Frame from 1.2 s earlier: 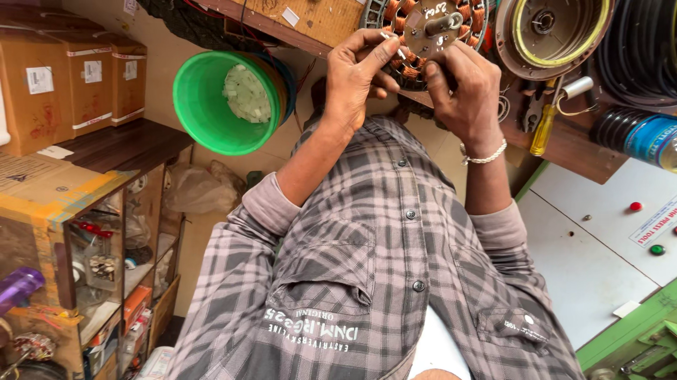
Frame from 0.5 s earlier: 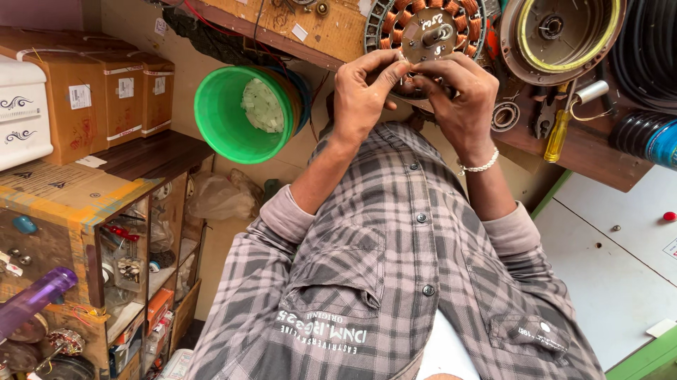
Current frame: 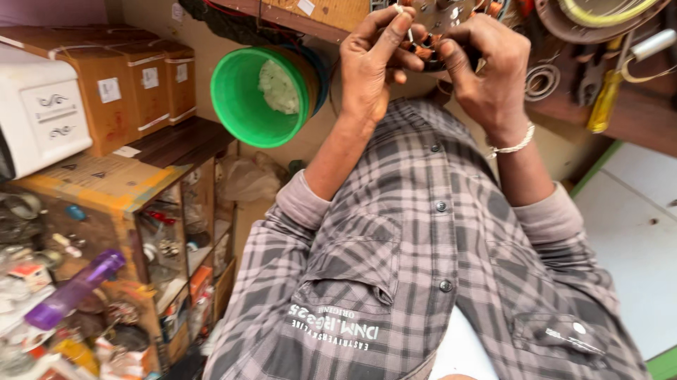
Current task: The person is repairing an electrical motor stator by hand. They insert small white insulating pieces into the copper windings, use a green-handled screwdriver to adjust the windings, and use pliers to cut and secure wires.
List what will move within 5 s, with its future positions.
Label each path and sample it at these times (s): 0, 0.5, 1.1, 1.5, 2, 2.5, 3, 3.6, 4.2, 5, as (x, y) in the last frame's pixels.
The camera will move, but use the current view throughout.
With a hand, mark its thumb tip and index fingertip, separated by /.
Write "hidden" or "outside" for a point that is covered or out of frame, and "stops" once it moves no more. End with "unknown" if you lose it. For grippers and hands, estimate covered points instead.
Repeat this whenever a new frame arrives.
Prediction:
small white insulating sleeve: (405, 21) (405, 22) (407, 20) (409, 18) (415, 17) (415, 30) (419, 31) (417, 31) (420, 34) (421, 36)
left hand: (399, 21)/(406, 13) (400, 21)/(405, 23) (403, 17)/(411, 20) (405, 14)/(410, 19) (409, 18)/(415, 13) (411, 26)/(410, 27) (421, 32)/(422, 28) (417, 33)/(420, 31) (420, 37)/(423, 32) (420, 40)/(424, 34)
right hand: (442, 42)/(450, 44) (441, 53)/(448, 58) (439, 48)/(443, 46) (437, 44)/(441, 38) (440, 30)/(445, 29) (442, 34)/(448, 25) (446, 31)/(455, 27) (440, 45)/(446, 38) (448, 41)/(456, 30) (449, 41)/(456, 35)

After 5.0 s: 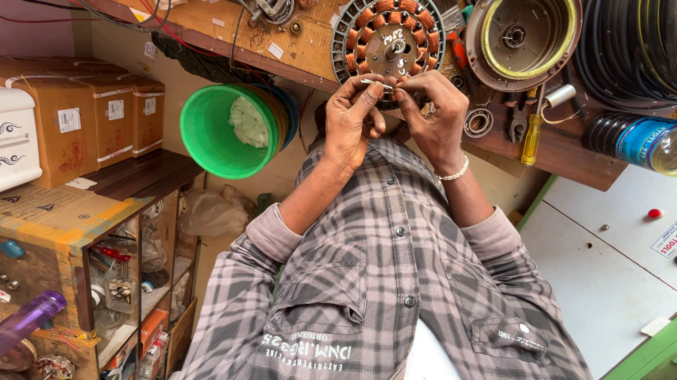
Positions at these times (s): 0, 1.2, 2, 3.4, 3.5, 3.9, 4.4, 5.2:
small white insulating sleeve: (376, 83) (373, 96) (374, 99) (388, 94) (386, 92) (383, 94) (387, 97) (388, 96)
left hand: (375, 86)/(378, 81) (376, 96)/(379, 89) (383, 102)/(385, 94) (384, 96)/(386, 86) (381, 94)/(384, 85) (377, 92)/(379, 87) (383, 97)/(385, 89) (384, 97)/(384, 90)

